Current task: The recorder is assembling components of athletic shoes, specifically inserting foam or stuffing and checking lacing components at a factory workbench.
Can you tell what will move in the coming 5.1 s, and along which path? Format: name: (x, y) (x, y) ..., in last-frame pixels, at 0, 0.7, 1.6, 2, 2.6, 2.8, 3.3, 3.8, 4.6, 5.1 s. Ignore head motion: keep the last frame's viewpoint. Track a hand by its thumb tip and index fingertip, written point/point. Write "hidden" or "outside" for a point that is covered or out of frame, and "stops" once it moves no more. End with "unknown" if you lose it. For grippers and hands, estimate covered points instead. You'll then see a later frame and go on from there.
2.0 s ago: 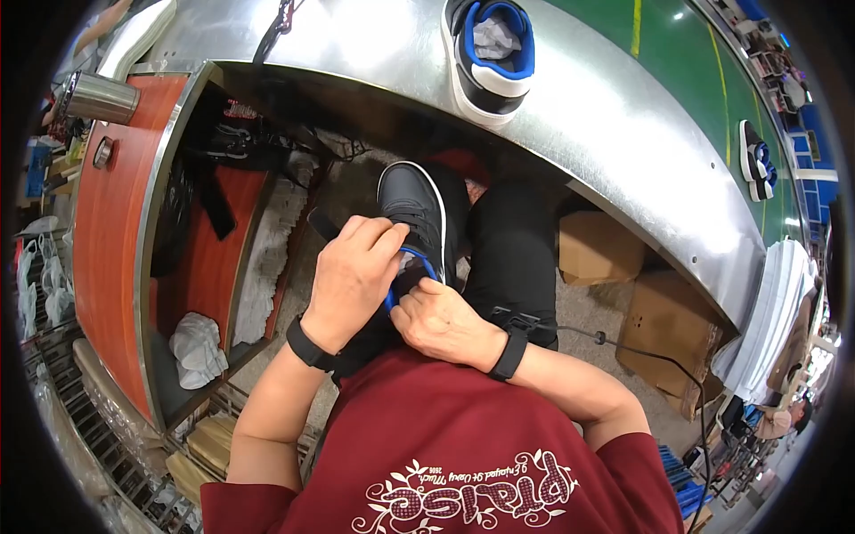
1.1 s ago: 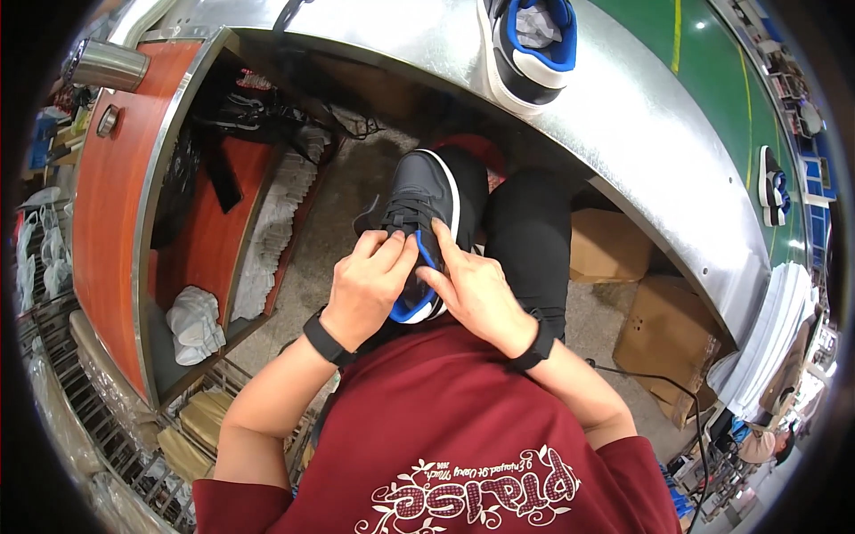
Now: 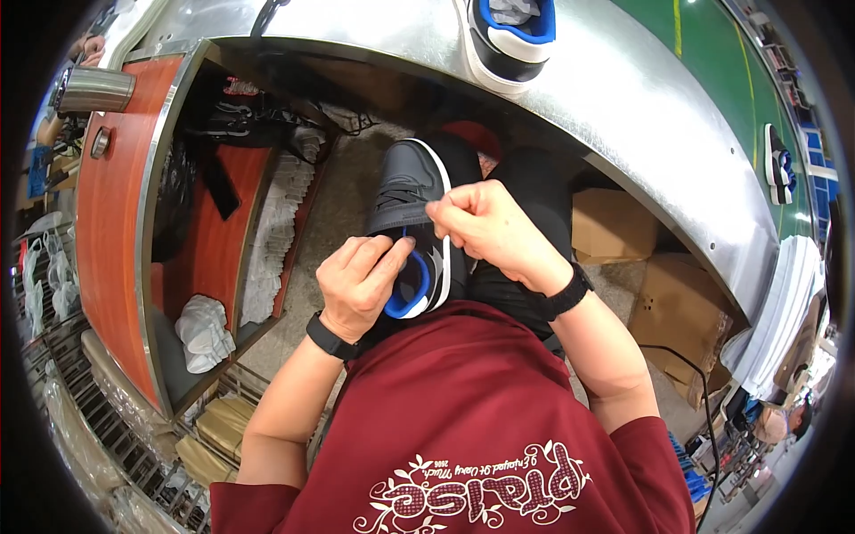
black sneaker with blue lining: (412, 227) (408, 226) (415, 227) (416, 226) (464, 235) (604, 182) (688, 151) (695, 147) (730, 80) (730, 80)
black sneaker with blue lining: (509, 31) (509, 31) (509, 31) (509, 31) (509, 31) (509, 31) (526, 24) (648, 121) (704, 41) (704, 41)
left hand: (395, 255)/(409, 240) (402, 262)/(413, 246) (397, 249)/(397, 226) (404, 250)/(375, 203) (420, 271)/(365, 211) (424, 202)/(396, 146) (527, 108)/(512, 67) (498, 61)/(490, 14) (416, 19)/outside (426, 15)/outside
right hand: (426, 204)/(440, 238) (423, 201)/(438, 232) (437, 232)/(447, 262) (440, 258)/(462, 236) (528, 261)/(524, 241) (651, 228)/(649, 236) (702, 202)/(726, 182) (632, 197)/(664, 175) outside outside

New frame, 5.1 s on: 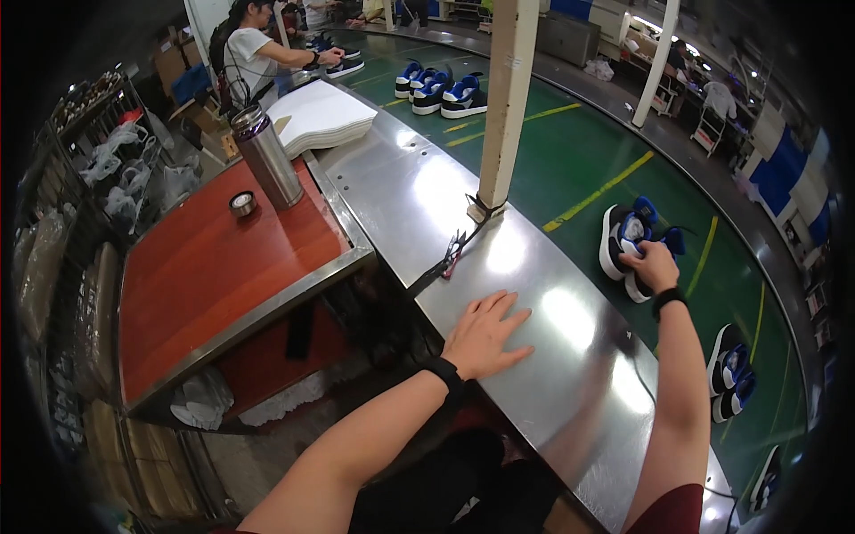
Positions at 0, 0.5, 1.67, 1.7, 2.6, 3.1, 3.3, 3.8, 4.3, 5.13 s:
black sneaker with blue lining: (623, 238) (613, 392) (441, 477) (441, 476) (435, 501) (442, 490) (444, 492) (442, 487) (439, 481) (447, 486)
black sneaker with blue lining: (655, 263) (663, 404) (650, 413) stops
left hand: (527, 350)/(525, 311) (525, 342)/(522, 307) (428, 492)/(428, 468) (427, 493)/(426, 470) (473, 489)/(471, 484) (426, 505)/(428, 475) (420, 502)/(433, 484) (445, 505)/(463, 498) (433, 505)/(445, 494) (439, 490)/(424, 492)
right hand: (623, 259)/(638, 255) (604, 460)/(627, 439) (416, 518)/(429, 523) (415, 518)/(429, 523) (464, 512)/(480, 510) (478, 493)/(486, 481) (485, 494)/(487, 483) (481, 497)/(485, 486) (471, 495)/(480, 482) (405, 526)/(430, 510)

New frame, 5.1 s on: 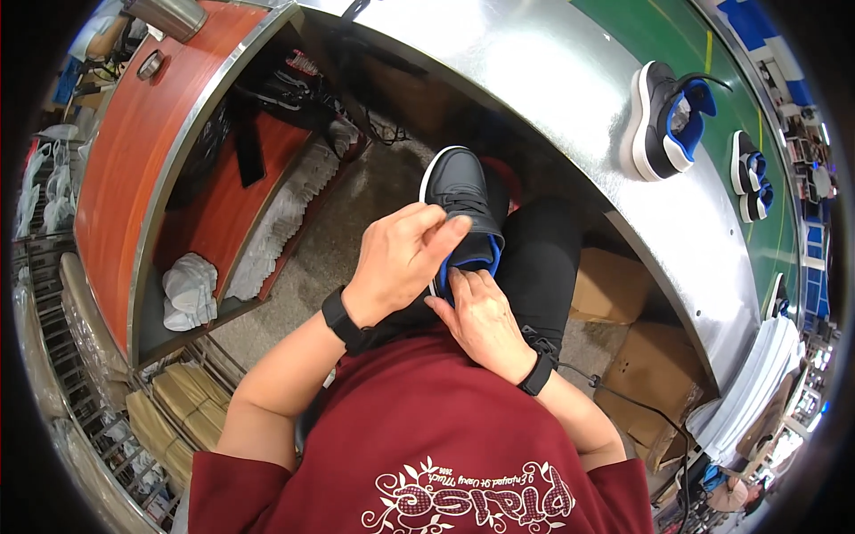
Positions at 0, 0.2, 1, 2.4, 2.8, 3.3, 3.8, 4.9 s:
black sneaker with blue lining: (462, 220) (465, 222) (471, 226) (628, 70) (670, 157) stops
black sneaker with blue lining: (665, 121) (665, 121) (665, 121) (665, 121) (675, 149) (606, 292) (448, 235) (477, 290)
left hand: (455, 219)/(437, 238) (468, 210)/(447, 239) (469, 243)/(455, 261) (460, 251)/(447, 255) (463, 254)/(452, 257) (456, 226)/(446, 228) (442, 244)/(463, 205) (449, 318)/(473, 301)
right hand: (431, 304)/(453, 272) (432, 300)/(458, 283) (454, 290)/(482, 300) (581, 101)/(595, 98) (624, 193)/(651, 191) (539, 376)/(568, 362) (407, 311)/(413, 299) (482, 329)/(500, 276)

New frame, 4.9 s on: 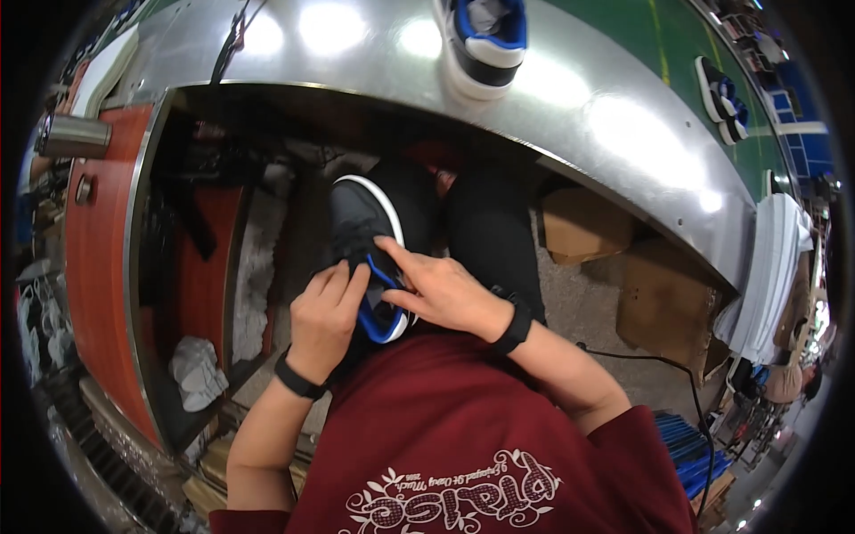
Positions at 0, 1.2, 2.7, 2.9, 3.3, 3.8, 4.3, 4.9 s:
black sneaker with blue lining: (482, 37) (482, 37) (482, 37) (482, 37) (482, 37) (482, 37) (553, 61) (609, 87)
black sneaker with blue lining: (370, 256) (377, 259) (390, 258) (386, 257) (432, 236) (619, 151) (624, 139) (650, 106)
left hand: (353, 290)/(364, 266) (370, 295)/(382, 277) (394, 295)/(355, 243) (395, 296)/(357, 244) (400, 299)/(355, 254) (439, 181)/(436, 136) (540, 156)/(547, 110) (404, 68)/(388, 38)
right hand: (394, 291)/(387, 236) (388, 245)/(411, 263) (426, 289)/(426, 251) (427, 286)/(428, 251) (490, 271)/(484, 234) (647, 177)/(647, 182) (601, 197)/(626, 145) (621, 159)/(646, 131)

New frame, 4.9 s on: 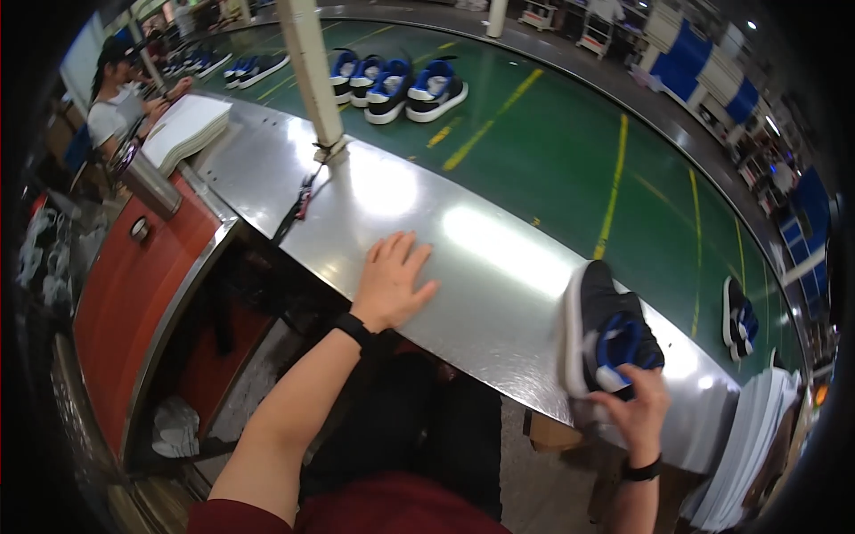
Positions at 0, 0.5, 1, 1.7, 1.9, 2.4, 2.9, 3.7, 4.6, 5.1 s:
black sneaker with blue lining: (598, 334) (669, 263) stops
black sneaker with blue lining: (639, 340) (695, 294) stops
black sneaker with blue lining: (387, 92) (387, 92) (387, 92) (397, 97) (430, 129) (414, 239) (346, 378) (343, 392) stops
black sneaker with blue lining: (436, 92) (436, 92) (436, 92) (450, 92) (478, 157) (478, 232) stops
left hand: (430, 282)/(424, 248) (433, 283)/(424, 247) (420, 166)/(420, 134) (424, 124)/(407, 117) (456, 163)/(438, 149) (418, 297)/(421, 268) (372, 451)/(368, 439) (340, 403)/(330, 387) (355, 413)/(358, 402) (352, 427)/(358, 407)
right hand: (596, 393)/(626, 368) (630, 291)/(639, 267) (594, 303)/(600, 283) (577, 295)/(588, 277) (576, 294)/(587, 276) (583, 287)/(590, 269) (569, 326)/(578, 306) (373, 413)/(388, 385) (372, 407)/(377, 382) (373, 420)/(377, 404)

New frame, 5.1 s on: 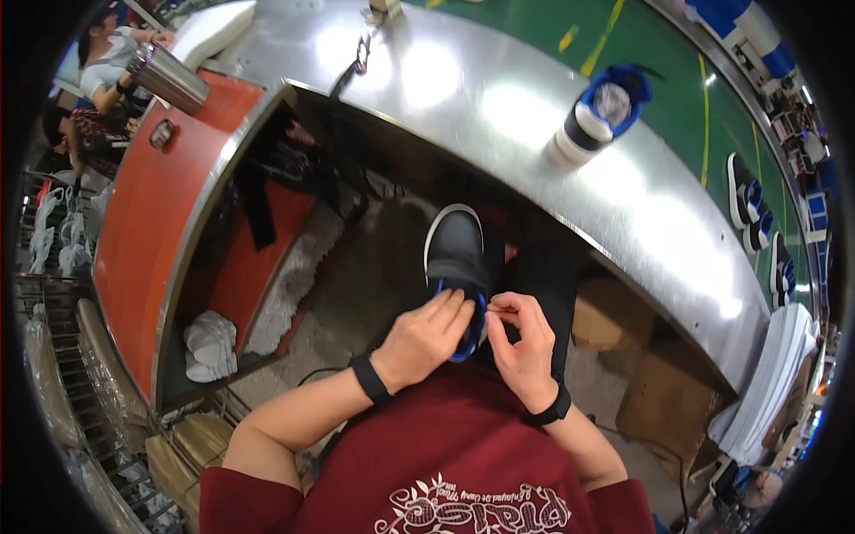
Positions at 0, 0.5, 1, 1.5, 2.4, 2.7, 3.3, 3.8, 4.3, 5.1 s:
black sneaker with blue lining: (456, 278) (461, 275) (459, 269) (463, 275) (462, 271) (460, 263) (478, 104) (523, 107) stops
black sneaker with blue lining: (603, 113) (603, 113) (603, 113) (603, 113) (603, 113) (603, 113) (603, 113) (603, 115) (485, 327) (446, 265)
left hand: (455, 328)/(464, 303) (458, 257)/(442, 277) (471, 265)/(450, 285) (459, 276)/(449, 302) (452, 288)/(437, 309) (453, 289)/(432, 298) (418, 261)/(410, 237) (434, 282)/(439, 262) (484, 363)/(500, 356) (439, 264)/(454, 243)
right hand: (484, 317)/(491, 296) (426, 342)/(451, 327) (431, 327)/(452, 333) (445, 332)/(470, 345) (441, 325)/(470, 340) (437, 321)/(463, 333) (455, 171)/(465, 169) (555, 151)/(577, 143) (481, 420)/(497, 408) (457, 294)/(469, 254)

